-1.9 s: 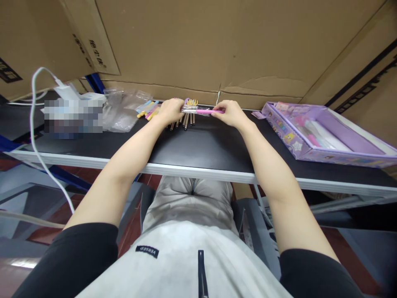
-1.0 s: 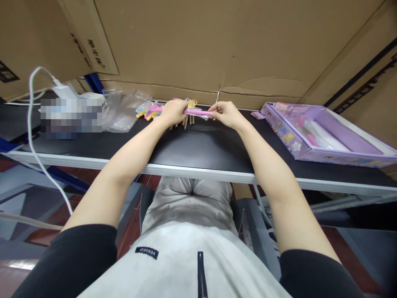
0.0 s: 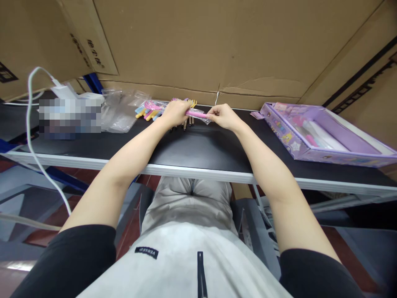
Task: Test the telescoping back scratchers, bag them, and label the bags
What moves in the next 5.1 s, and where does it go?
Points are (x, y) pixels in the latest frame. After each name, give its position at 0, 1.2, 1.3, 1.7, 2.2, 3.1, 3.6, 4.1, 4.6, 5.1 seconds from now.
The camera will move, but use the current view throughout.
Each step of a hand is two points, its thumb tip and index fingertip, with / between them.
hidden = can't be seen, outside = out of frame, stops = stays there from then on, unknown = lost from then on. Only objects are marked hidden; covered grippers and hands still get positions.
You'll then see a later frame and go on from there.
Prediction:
pink telescoping back scratcher: (181, 111) (186, 114) (187, 115) (189, 115) (194, 113) (194, 118) (194, 117) (193, 118) (188, 118) (181, 117)
long clear plastic bag: (179, 112) (186, 114) (187, 115) (189, 115) (195, 112) (197, 117) (197, 116) (195, 117) (192, 117) (186, 117)
left hand: (185, 113)/(188, 113) (194, 117)/(196, 121) (195, 118)/(197, 121) (196, 117)/(199, 121) (186, 111)/(188, 101) (191, 120)/(197, 111) (187, 120)/(193, 114) (187, 120)/(192, 114) (182, 119)/(187, 112) (174, 117)/(179, 112)
right hand: (201, 117)/(206, 120) (193, 120)/(204, 124) (194, 121)/(204, 125) (190, 122)/(200, 125) (193, 118)/(197, 118) (202, 118)/(202, 118) (220, 112)/(221, 109) (228, 110)/(230, 108) (228, 110)/(230, 108) (222, 113)/(223, 110)

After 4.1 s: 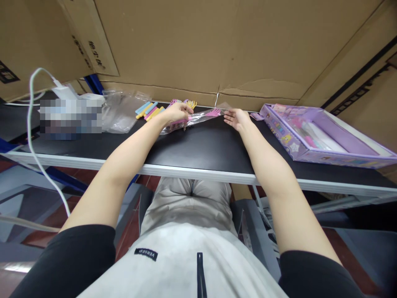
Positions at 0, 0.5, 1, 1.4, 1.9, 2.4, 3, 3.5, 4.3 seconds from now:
pink telescoping back scratcher: (193, 119) (188, 119) (181, 118) (178, 119) (178, 121) (177, 120) (174, 121) stops
long clear plastic bag: (195, 118) (192, 118) (186, 117) (183, 118) (182, 120) (181, 119) (179, 121) stops
left hand: (187, 121)/(192, 115) (183, 120)/(187, 113) (174, 118)/(179, 113) (170, 121)/(174, 115) unknown
right hand: (228, 111)/(229, 109) (228, 111)/(229, 109) (221, 114)/(223, 111) (219, 116)/(219, 113) (219, 116)/(220, 114) (219, 116)/(219, 114) (217, 118)/(215, 115) (214, 120)/(214, 117) (214, 120)/(217, 117)

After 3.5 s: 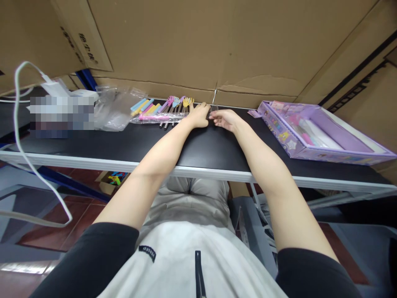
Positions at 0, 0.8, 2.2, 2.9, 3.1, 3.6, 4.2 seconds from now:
small pink and purple label: (254, 113) (254, 113) (254, 113) (254, 113) (252, 111) (251, 109) (244, 109)
right hand: (212, 118)/(211, 114) (211, 117)/(215, 115) (201, 115)/(214, 116) (252, 113)/(256, 109) (251, 115)/(258, 110) (256, 111)/(257, 110) (249, 113)/(249, 111)

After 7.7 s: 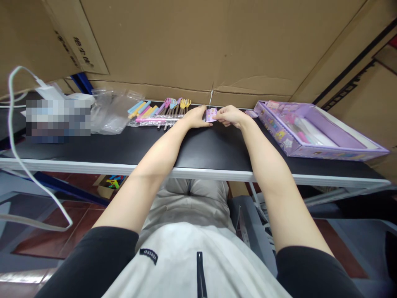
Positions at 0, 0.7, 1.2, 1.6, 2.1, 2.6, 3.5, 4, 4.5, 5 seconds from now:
pink telescoping back scratcher: (169, 120) (169, 120) (169, 120) (168, 120) (180, 121) (183, 120) (188, 110) (183, 105) (178, 100) (183, 107)
long clear plastic bag: (174, 120) (174, 120) (174, 120) (174, 120) (183, 120) (186, 119) (190, 108) (183, 103) (176, 98) (181, 106)
small pink and purple label: (212, 115) (208, 113) (207, 113) (207, 112) (214, 111) (217, 108) (211, 87) (184, 78) (150, 67) (156, 85)
left hand: (209, 126)/(206, 114) (210, 123)/(206, 113) (209, 122)/(205, 112) (211, 124)/(207, 109) (202, 110)/(200, 100) (194, 118)/(195, 114) (195, 105)/(191, 96) unknown
right hand: (210, 121)/(219, 117) (206, 112)/(211, 114) (212, 106)/(215, 105) (207, 116)/(209, 112) (216, 113)/(218, 106) (219, 107)/(221, 101) (213, 103)/(217, 91) (191, 124)/(196, 121) (190, 127)/(198, 126) (194, 126)/(204, 126)

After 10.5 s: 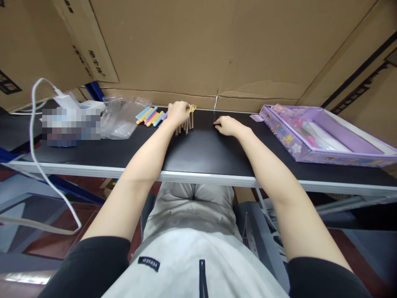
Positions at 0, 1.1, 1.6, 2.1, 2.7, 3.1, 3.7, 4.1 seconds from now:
purple telescoping back scratcher: hidden (168, 119) (210, 108) (218, 109) (218, 110) (217, 110) (218, 110) (233, 105)
purple handle grip: (161, 118) (161, 118) (161, 118) hidden hidden hidden (186, 101) (198, 118)
left hand: (187, 111)/(189, 112) (185, 119)/(182, 116) (203, 113)/(202, 118) (175, 110)/(175, 108) unknown
right hand: (216, 128)/(211, 126) (213, 129)/(210, 128) (208, 111)/(206, 113) (212, 104)/(214, 111) (209, 106)/(214, 112) (210, 106)/(213, 112) (211, 106)/(214, 112) (226, 94)/(228, 105)

